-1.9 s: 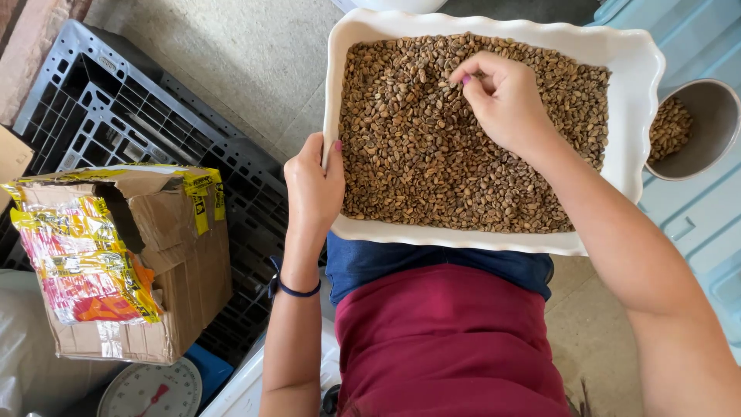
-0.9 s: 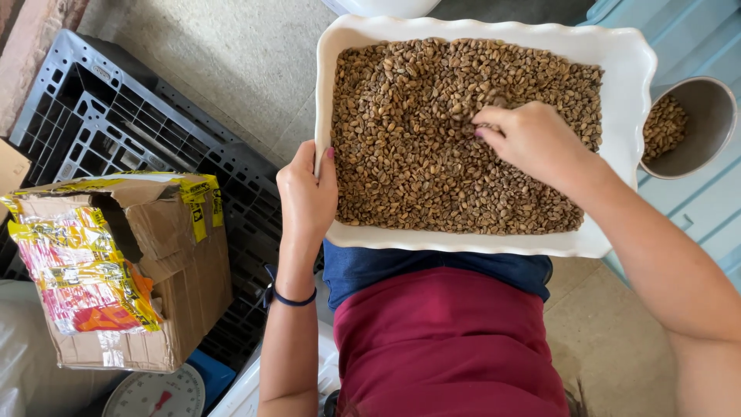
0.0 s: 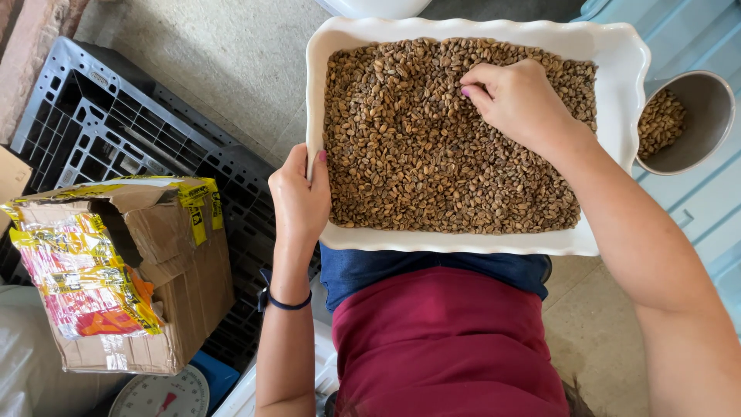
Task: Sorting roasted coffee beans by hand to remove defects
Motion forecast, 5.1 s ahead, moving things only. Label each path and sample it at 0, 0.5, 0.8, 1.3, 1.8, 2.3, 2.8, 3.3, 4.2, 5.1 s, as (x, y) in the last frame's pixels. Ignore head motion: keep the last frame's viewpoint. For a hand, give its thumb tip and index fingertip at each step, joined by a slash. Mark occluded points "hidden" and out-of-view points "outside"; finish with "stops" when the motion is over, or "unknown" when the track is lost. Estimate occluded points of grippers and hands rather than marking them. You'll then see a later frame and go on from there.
right hand: (470, 88)/(465, 83) (461, 122)/(449, 124) (439, 146)/(433, 147) (467, 137)/(458, 150) (441, 173)/(428, 174) (437, 170)/(430, 173) (450, 134)/(448, 154) (418, 132)/(407, 132) (419, 119)/(401, 131) (488, 146)/(481, 138)

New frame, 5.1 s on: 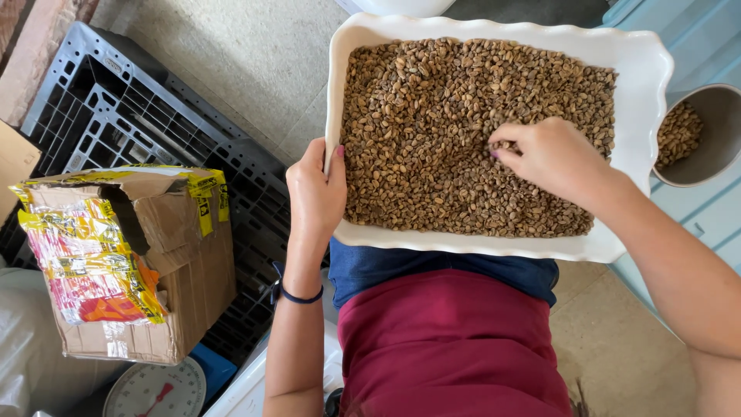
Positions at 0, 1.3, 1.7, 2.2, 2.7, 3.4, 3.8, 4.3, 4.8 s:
left hand: (333, 144)/(344, 151) (332, 144)/(341, 149) (331, 143)/(340, 149) (333, 143)/(343, 149) (332, 143)/(342, 142) (351, 167)/(363, 132) (348, 168)/(361, 131) stops
right hand: (503, 147)/(495, 139) (419, 165)/(408, 167) (422, 171)/(419, 173) (439, 128)/(428, 131) (460, 123)/(446, 124) (393, 178)/(379, 174) (385, 178)/(381, 179) (411, 164)/(406, 180) (390, 186)/(383, 180)

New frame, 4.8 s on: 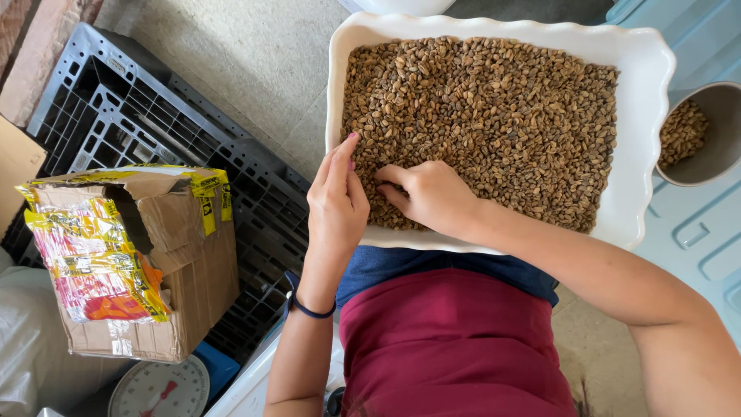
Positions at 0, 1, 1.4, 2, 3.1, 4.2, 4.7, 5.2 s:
left hand: (343, 167)/(358, 133) (373, 160)/(383, 130) (373, 157)/(385, 131) stops
right hand: (391, 188)/(384, 182) (469, 188)/(459, 188) (488, 164)/(468, 171) (496, 163)/(485, 166) (465, 153)/(448, 168) (439, 151)/(432, 147) (423, 158)/(415, 146) (440, 145)/(431, 142)

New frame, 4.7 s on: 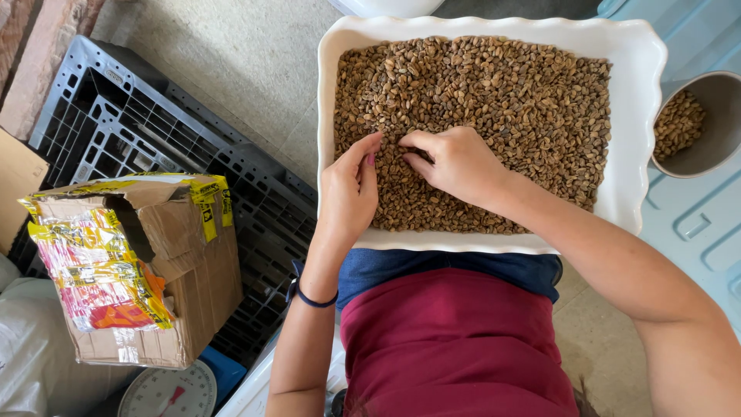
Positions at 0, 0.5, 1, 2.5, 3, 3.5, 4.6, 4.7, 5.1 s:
right hand: (414, 156)/(405, 145) (431, 142)/(422, 139) (429, 166)/(419, 156) (441, 195)/(432, 196) (504, 158)/(484, 167) (480, 190)/(464, 189) (498, 170)/(490, 188) (511, 158)/(505, 179) (622, 102)/(636, 143)

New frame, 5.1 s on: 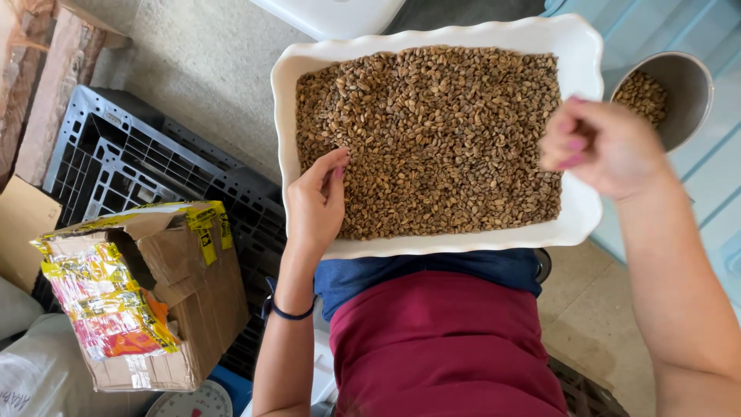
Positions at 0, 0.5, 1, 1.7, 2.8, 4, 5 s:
left hand: (338, 173)/(345, 154) (335, 157)/(340, 136) (322, 160)/(319, 144) (313, 162)/(311, 142) (327, 163)/(320, 143) (328, 161)/(324, 138) (332, 161)/(329, 140)
right hand: (567, 96)/(583, 133) (679, 71)/(659, 65) (472, 106)/(461, 94) (397, 180)/(388, 172) (501, 165)/(488, 141) (510, 94)/(509, 95) (521, 77)/(517, 76)

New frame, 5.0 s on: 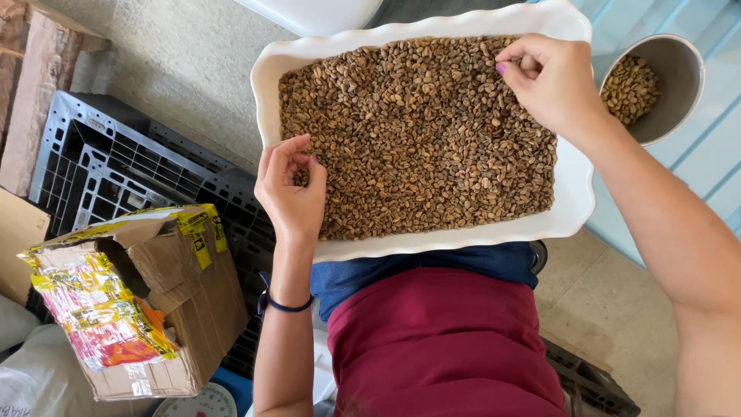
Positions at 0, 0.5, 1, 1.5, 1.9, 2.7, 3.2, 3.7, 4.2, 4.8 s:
right hand: (504, 67)/(500, 66) (490, 70)/(491, 66) (497, 68)/(504, 74) (495, 94)/(484, 93) (491, 82)/(474, 89) (436, 99)/(434, 92) (480, 80)/(468, 96) (453, 99)/(448, 94) (452, 89)/(455, 101) (430, 94)/(426, 91)

